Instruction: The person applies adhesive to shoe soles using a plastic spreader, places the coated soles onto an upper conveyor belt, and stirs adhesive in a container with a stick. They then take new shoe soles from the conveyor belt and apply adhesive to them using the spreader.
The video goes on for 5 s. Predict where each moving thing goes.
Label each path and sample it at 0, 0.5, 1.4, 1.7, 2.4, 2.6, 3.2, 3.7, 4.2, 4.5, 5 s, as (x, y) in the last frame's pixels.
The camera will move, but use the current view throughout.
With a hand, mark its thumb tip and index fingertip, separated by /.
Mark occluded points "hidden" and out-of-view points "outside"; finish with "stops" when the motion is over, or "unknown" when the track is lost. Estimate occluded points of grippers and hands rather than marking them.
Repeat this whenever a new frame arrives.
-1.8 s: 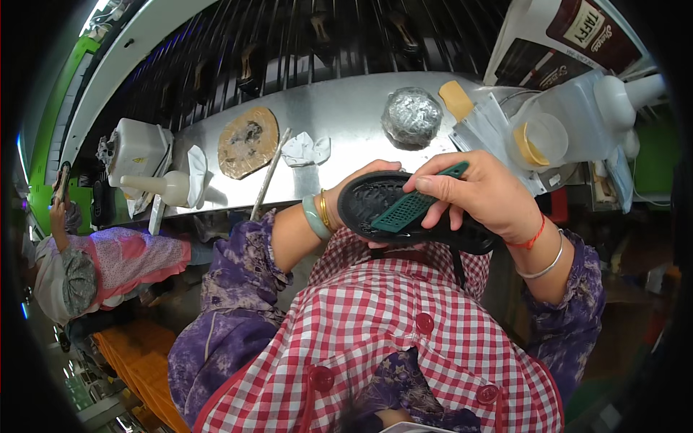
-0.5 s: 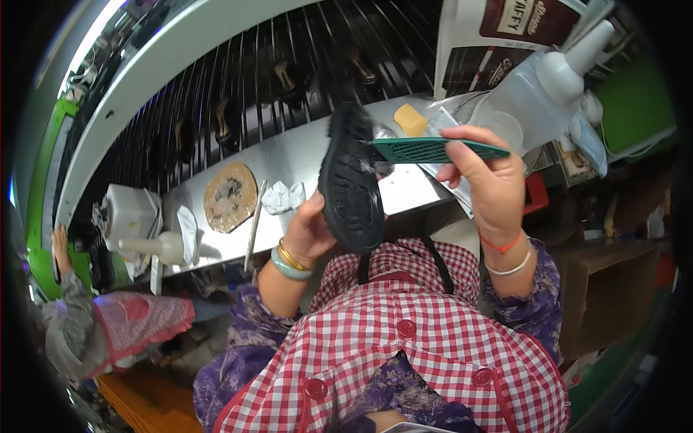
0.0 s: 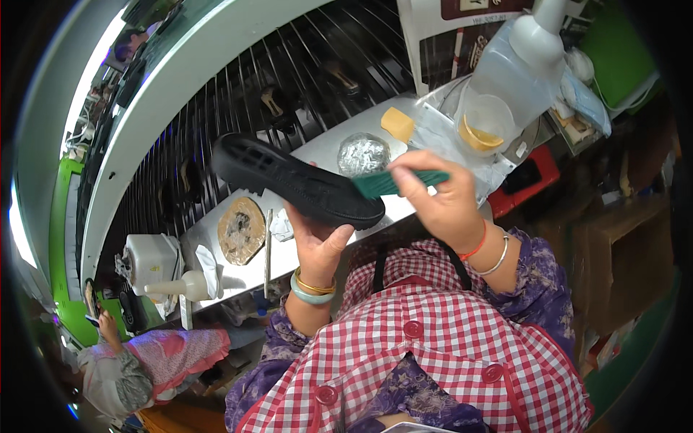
black shoe sole: (295, 182) (306, 234) (347, 203) (338, 202) (323, 201) (332, 202) (387, 198) (379, 196) (372, 183) outside outside
green plastic spreader brush: (398, 181) (402, 177) (322, 177) (343, 152) (394, 132) (403, 134) (405, 143) (410, 177) (483, 161) (443, 157) (377, 147)
left hand: (350, 228)/(291, 175) (369, 218)/(362, 179) (293, 204)/(341, 189) (280, 204)/(327, 188) (271, 205)/(330, 187) (281, 204)/(346, 188) (389, 234)/(368, 180) (384, 229)/(361, 179) (362, 227)/(364, 174) (194, 3)/outside (332, 202)/(321, 185)
right hand: (400, 173)/(398, 172) (414, 161)/(409, 163) (331, 175)/(319, 169) (352, 145)/(345, 136) (397, 130)/(396, 127) (405, 129)/(407, 125) (409, 134)/(408, 134) (415, 168)/(415, 166) (500, 160)/(493, 153) (449, 174)/(451, 156) (385, 169)/(382, 146)

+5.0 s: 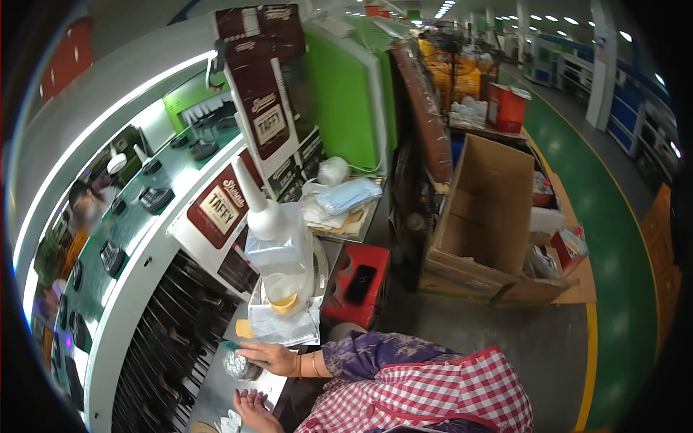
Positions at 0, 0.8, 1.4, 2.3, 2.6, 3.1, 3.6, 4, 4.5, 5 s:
green plastic spreader brush: (238, 350) (243, 353) (244, 357) (246, 358) (248, 358) (248, 357) (253, 364) (256, 355) (252, 352) (307, 225)
thin white stirring stick: outside outside outside outside outside outside outside outside (222, 432) (256, 337)
left hand: (247, 396)/(235, 390) (247, 388)/(240, 379) (252, 390)/(249, 382) outside outside (261, 378)/(247, 362) (259, 414)/(238, 405) (256, 409)/(239, 402) outside (262, 349)/(257, 341)
right hand: (254, 359)/(239, 348) (264, 370)/(249, 369) (265, 373)/(249, 371) (265, 372)/(250, 372) (267, 374)/(252, 373) (267, 378)/(249, 373) (274, 376)/(252, 377) (272, 369)/(254, 369) (273, 368)/(253, 369) (306, 249)/(286, 238)

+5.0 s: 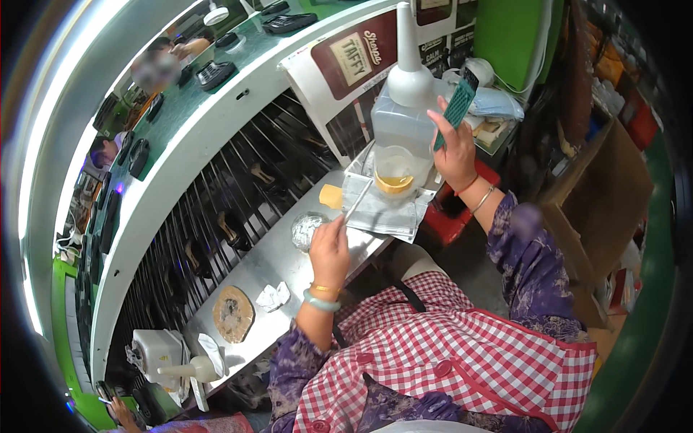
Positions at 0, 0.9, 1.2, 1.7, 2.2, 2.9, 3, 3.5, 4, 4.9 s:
green plastic spreader brush: (456, 108) (440, 112) (441, 112) (446, 109) stops
thin white stirring stick: (349, 213) (386, 215) (388, 208) (396, 207) (391, 207) (408, 211) (411, 213) (416, 214) (412, 209) (359, 197)
left hand: (342, 229)/(341, 218) (375, 218)/(386, 212) (384, 213)/(386, 203) (400, 214)/(402, 201) (396, 210)/(396, 197) (412, 213)/(413, 202) (416, 214)/(417, 203) (417, 216)/(423, 204) (415, 211)/(419, 204) (356, 208)/(363, 203)
right hand: (441, 134)/(429, 112) (425, 130)/(422, 116) stops

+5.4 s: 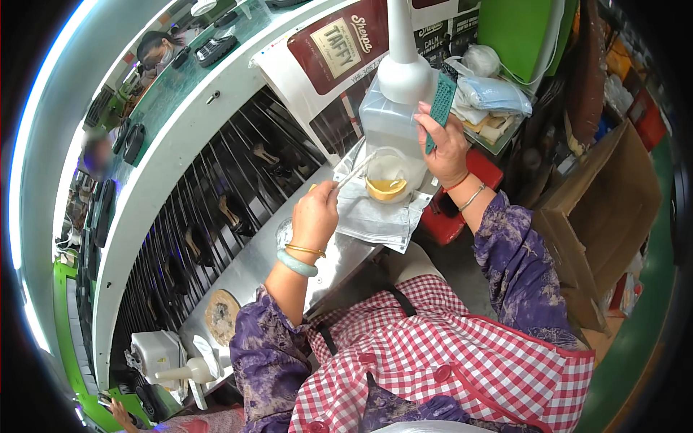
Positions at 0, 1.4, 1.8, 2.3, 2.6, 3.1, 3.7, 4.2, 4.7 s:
green plastic spreader brush: (440, 108) (438, 109) (434, 109) (434, 108) (432, 107) (427, 107) stops
thin white stirring stick: (338, 185) (330, 174) (335, 178) (330, 180) (338, 169) (363, 176) (326, 178) (367, 227) (373, 216)
left hand: (336, 191)/(335, 186) (325, 183)/(328, 172) (327, 187)/(331, 183) (331, 183)/(330, 182) (330, 179)/(336, 167) (347, 187)/(343, 183) (319, 182)/(316, 181) (366, 220)/(371, 226) (366, 200)/(374, 203)

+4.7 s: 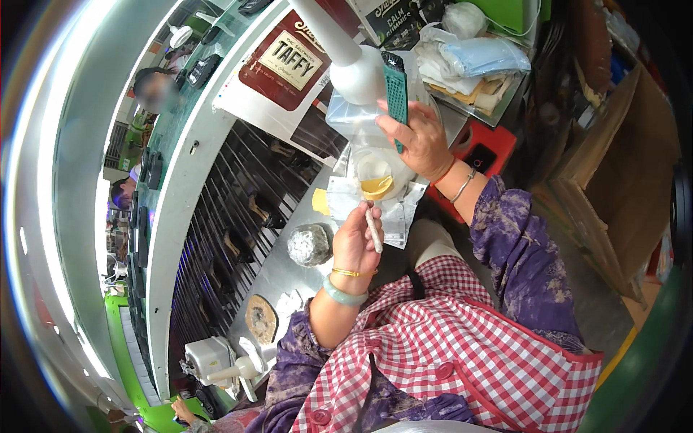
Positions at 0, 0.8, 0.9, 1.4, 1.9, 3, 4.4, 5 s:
thin white stirring stick: (369, 216) (365, 215) (365, 215) (353, 204) (341, 204) (335, 191) (323, 174) (328, 173)
left hand: (360, 203)/(370, 203) (364, 202)/(365, 205) (364, 204)/(366, 207) (356, 209)/(350, 209) (339, 213)/(338, 204) (333, 195)/(332, 192) (333, 176)/(332, 171) (330, 176)/(332, 170)

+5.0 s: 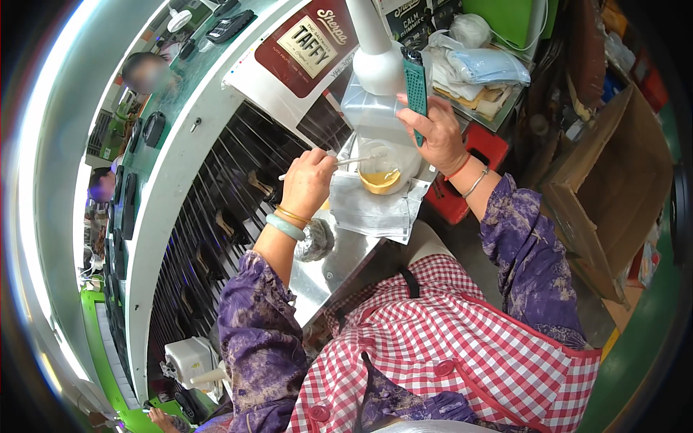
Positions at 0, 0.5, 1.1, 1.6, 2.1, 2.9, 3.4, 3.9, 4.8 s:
thin white stirring stick: (330, 166) (337, 164) (331, 182) (337, 159) (332, 169) (374, 202) (391, 205) (402, 209) (357, 189)
left hand: (333, 168)/(335, 162) (334, 170)/(336, 162) (330, 190)/(329, 180) (337, 163)/(339, 156) (331, 174)/(330, 169) (373, 212)/(378, 210) (393, 203)/(398, 204) (400, 206)/(406, 206) (352, 193)/(354, 189)

